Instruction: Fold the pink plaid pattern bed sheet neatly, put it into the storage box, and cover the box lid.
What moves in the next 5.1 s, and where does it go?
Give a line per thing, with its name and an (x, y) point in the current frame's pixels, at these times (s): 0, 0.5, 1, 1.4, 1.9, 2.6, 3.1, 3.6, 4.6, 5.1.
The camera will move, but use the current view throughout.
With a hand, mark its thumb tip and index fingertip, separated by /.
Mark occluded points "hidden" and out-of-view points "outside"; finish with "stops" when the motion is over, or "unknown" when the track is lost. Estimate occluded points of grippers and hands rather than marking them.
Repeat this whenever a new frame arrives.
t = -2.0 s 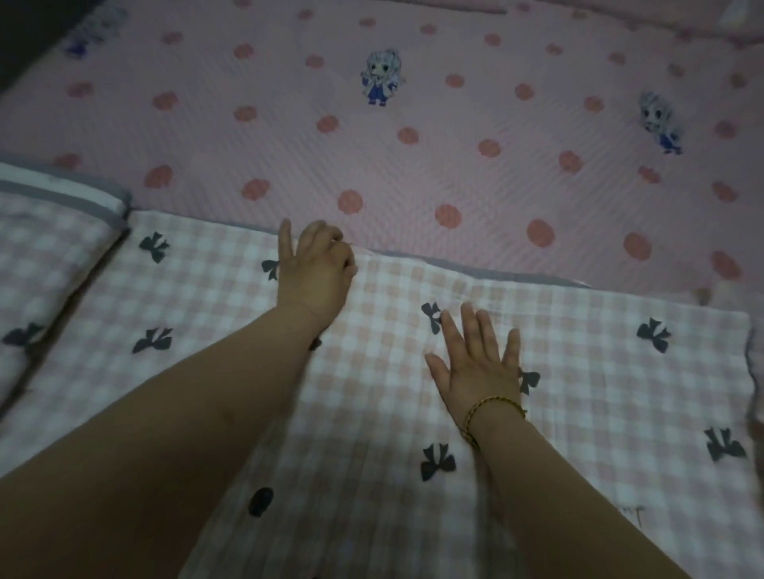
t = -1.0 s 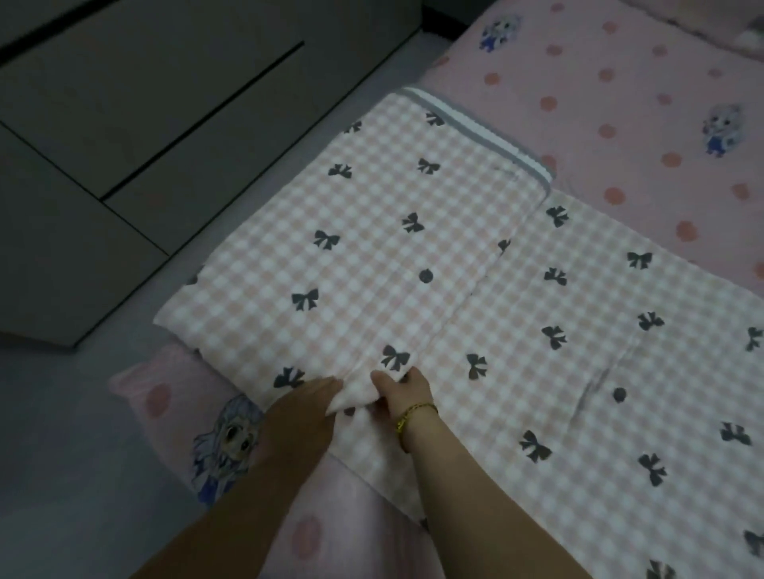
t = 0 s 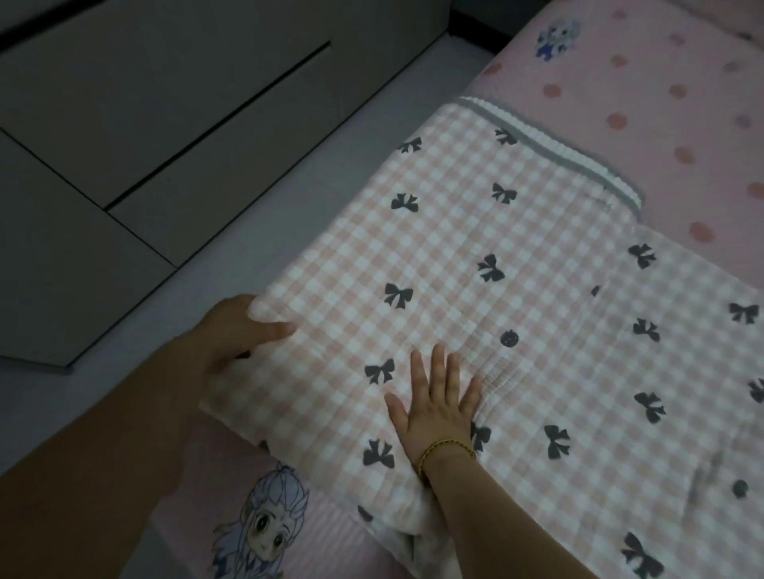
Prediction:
pink plaid bed sheet: (525, 346) (549, 352) (701, 447) (721, 535) (710, 561) (688, 530) (695, 526) (702, 539) outside outside
left hand: (298, 323)/(283, 311) (373, 403)/(383, 365) outside outside outside outside outside outside outside unknown

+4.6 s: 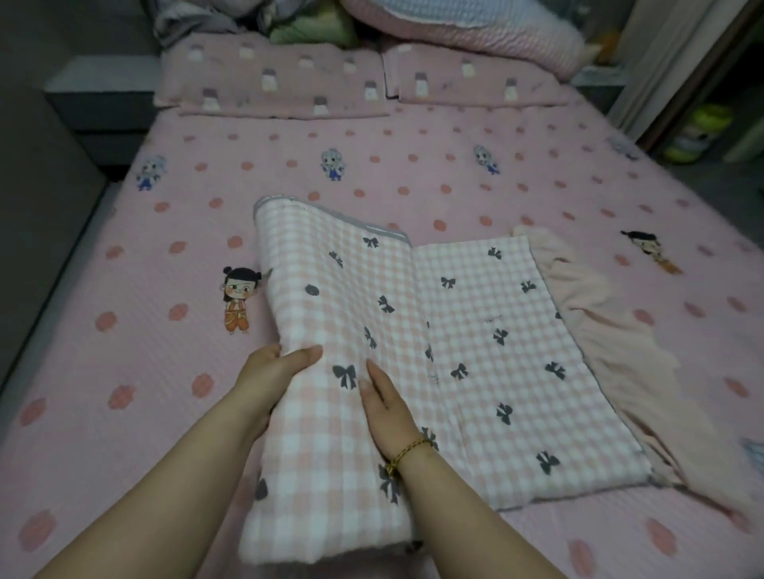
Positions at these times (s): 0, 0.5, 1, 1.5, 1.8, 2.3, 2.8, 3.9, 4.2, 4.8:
pink plaid bed sheet: (442, 376) (622, 308) (586, 356) (572, 363) (577, 365) (586, 454) outside (604, 348) (556, 348) (561, 332)
left hand: (324, 350)/(319, 346) (668, 295)/(658, 305) (599, 387)/(556, 354) (568, 436)/(515, 436) (538, 475)/(518, 478) (506, 565)/(485, 552) outside (607, 271)/(563, 238) (601, 320)/(560, 295) (563, 289)/(536, 282)
right hand: (357, 374)/(363, 355) (655, 336)/(650, 297) (654, 410)/(682, 385) (663, 432)/(683, 431) (689, 470)/(684, 476) outside/(713, 576) outside (602, 293)/(634, 276) (598, 289)/(615, 273) (582, 304)/(569, 287)

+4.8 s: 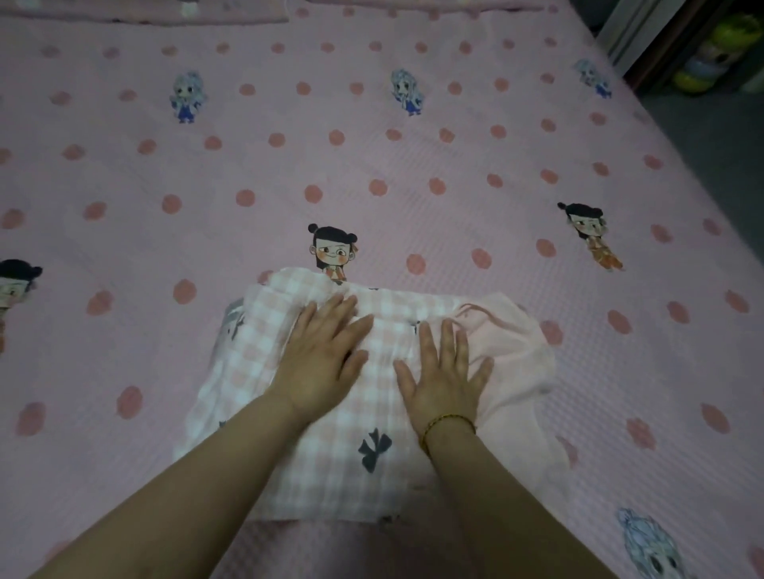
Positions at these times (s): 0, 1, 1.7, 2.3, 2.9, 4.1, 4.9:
pink plaid bed sheet: (376, 400) (364, 385) (360, 393) (318, 465) (327, 457) (306, 473) (326, 512)
left hand: (377, 340)/(366, 313) (324, 304)/(298, 273) (259, 346)/(220, 341) (202, 489)/(203, 504) (342, 388)/(307, 308) (260, 442)/(230, 394) (283, 525)/(220, 472)
right hand: (404, 365)/(424, 315) (384, 339)/(410, 310) (387, 342)/(409, 308) (303, 407)/(330, 350) (399, 494)/(493, 488) (348, 479)/(427, 464) (346, 523)/(435, 448)

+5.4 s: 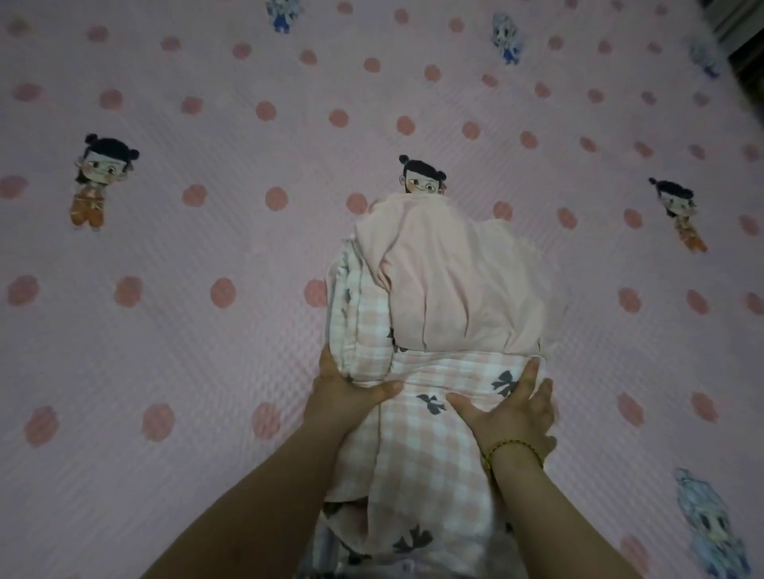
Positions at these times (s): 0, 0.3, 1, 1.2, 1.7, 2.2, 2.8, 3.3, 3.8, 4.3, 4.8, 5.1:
pink plaid bed sheet: (432, 382) (436, 385) (358, 464) outside outside outside outside outside outside outside outside outside
left hand: (404, 382)/(330, 339) (394, 381)/(334, 340) outside outside unknown
right hand: (444, 386)/(535, 353) (490, 393)/(543, 365) (484, 480)/(469, 375) outside unknown

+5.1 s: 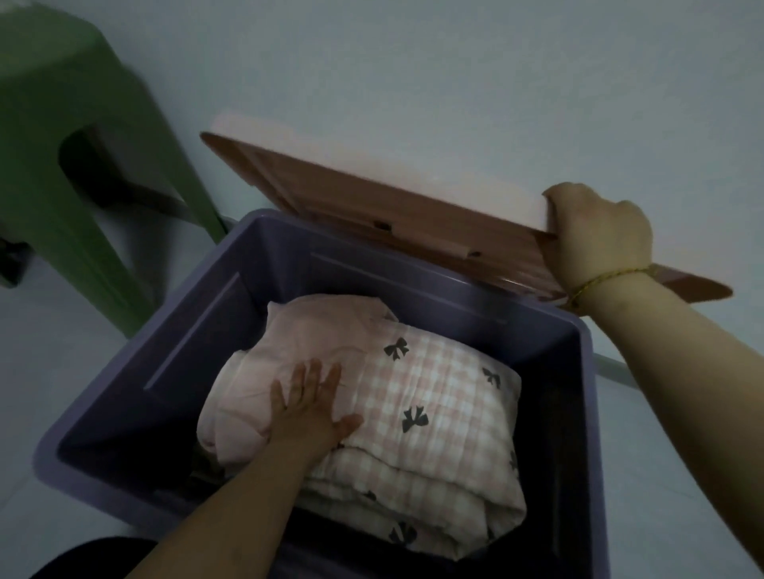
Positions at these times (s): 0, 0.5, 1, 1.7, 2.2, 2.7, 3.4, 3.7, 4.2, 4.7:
pink plaid bed sheet: (364, 418) (394, 473) hidden hidden hidden hidden hidden hidden hidden hidden
pink storage box lid: (460, 221) (425, 296) (377, 372) (377, 350) (385, 324) (386, 327) (377, 322) (384, 321) (374, 331) (389, 331)
purple box latch: hidden hidden hidden hidden hidden hidden (601, 367) (605, 355) (597, 343) (567, 354)
left hand: (358, 407)/(331, 355) (387, 347)/(379, 259) (316, 545)/(313, 466) (313, 518)/(332, 447) (356, 470)/(350, 408) (374, 412)/(366, 389) (429, 425)/(406, 337) (429, 426)/(408, 339) (431, 417)/(406, 337) (176, 288)/(165, 266)
right hand: (556, 231)/(556, 203) (533, 371)/(520, 342) outside/(402, 496) (376, 551)/(373, 457) (383, 459)/(387, 420) (386, 462)/(383, 427) (545, 365)/(563, 393) (569, 374)/(585, 389) (562, 364)/(607, 347) (236, 311)/(260, 276)

